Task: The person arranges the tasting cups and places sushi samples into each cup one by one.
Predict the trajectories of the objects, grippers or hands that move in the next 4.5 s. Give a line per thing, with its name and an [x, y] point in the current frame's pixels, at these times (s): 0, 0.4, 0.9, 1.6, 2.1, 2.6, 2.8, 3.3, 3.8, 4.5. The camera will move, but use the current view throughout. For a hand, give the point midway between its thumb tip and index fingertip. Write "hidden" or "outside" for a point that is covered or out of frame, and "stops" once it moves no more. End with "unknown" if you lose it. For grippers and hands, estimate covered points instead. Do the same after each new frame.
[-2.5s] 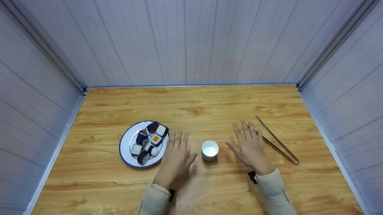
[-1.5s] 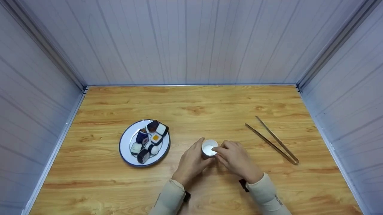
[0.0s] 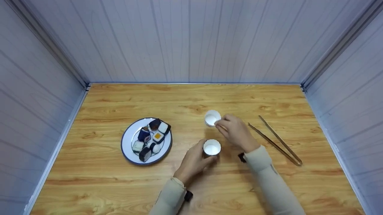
white paper cup with red pattern: [212, 118] [195, 110] [188, 113] stops
white paper cup with red pattern: [212, 148] [212, 148] [212, 148] [212, 148] [212, 148] [212, 148] [212, 148] [212, 147] [212, 139] [205, 109]
right hand: [213, 125] [197, 115] [190, 116] [208, 133] [214, 150] [213, 155] [213, 155] [214, 155] [216, 145] [206, 115]

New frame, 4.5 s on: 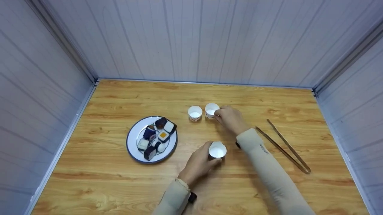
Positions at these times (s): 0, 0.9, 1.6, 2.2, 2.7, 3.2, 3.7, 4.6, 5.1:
green paper cup: [218, 150] [218, 150] [217, 150] [217, 151] [217, 150] [218, 150] [220, 144] [223, 112] [223, 112]
right hand: [213, 116] [212, 116] [223, 148] [219, 156] [220, 158] [220, 157] [223, 151] [223, 118] [224, 117]

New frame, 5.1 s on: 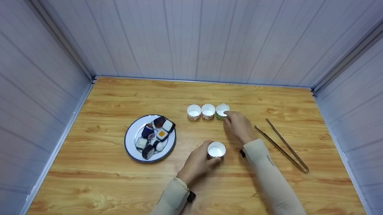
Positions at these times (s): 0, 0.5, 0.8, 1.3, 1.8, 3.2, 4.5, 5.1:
white paper cup with red pattern: [217, 150] [216, 150] [216, 150] [217, 150] [216, 150] [240, 115] [237, 113] [237, 113]
right hand: [223, 116] [227, 137] [227, 148] [221, 154] [219, 157] [238, 120] [225, 144] [218, 156]

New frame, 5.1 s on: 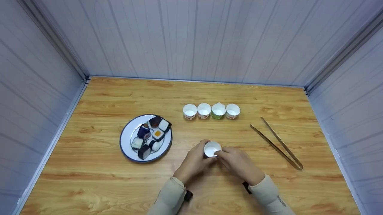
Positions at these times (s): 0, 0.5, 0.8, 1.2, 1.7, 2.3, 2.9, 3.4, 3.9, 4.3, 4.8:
white patterned paper cup: [212, 149] [213, 149] [214, 147] [217, 130] [194, 123] [190, 125] stops
green paper cup: hidden hidden hidden [212, 150] [212, 150] [212, 150] [212, 150] [212, 150] [212, 150] [213, 150] [221, 135]
right hand: [214, 155] [215, 155] [216, 155] [218, 137] [197, 127] [192, 127] [210, 139] [215, 157] [215, 157] [215, 158] [223, 144]

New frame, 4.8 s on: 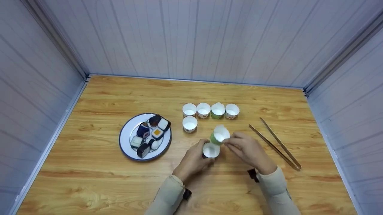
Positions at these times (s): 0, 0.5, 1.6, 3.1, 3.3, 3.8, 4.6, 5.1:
green paper cup: [220, 135] [210, 123] [204, 124] stops
green paper cup: [211, 150] [211, 150] [211, 150] [211, 150] [212, 150] [212, 149] [223, 126] [220, 125]
right hand: [222, 143] [211, 130] [208, 130] [213, 158] [213, 157] [214, 157] [223, 133] [220, 131]

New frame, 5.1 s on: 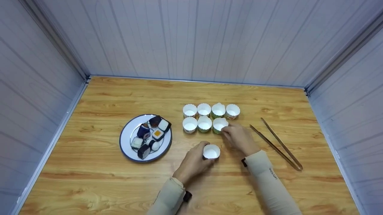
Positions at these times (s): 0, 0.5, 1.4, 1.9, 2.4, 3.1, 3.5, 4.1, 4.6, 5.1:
pinkish patterned paper cup: [211, 152] [212, 152] [211, 152] [211, 152] [218, 148] [238, 124] [235, 124] stops
left hand: [210, 150] [210, 150] [209, 150] [209, 150] [208, 150] [208, 151] [208, 151] [207, 150] [208, 157] [196, 154]
right hand: [221, 131] [221, 130] [213, 158] [214, 159] [220, 155] [237, 131] [234, 131] [233, 135] [227, 154] [234, 150]

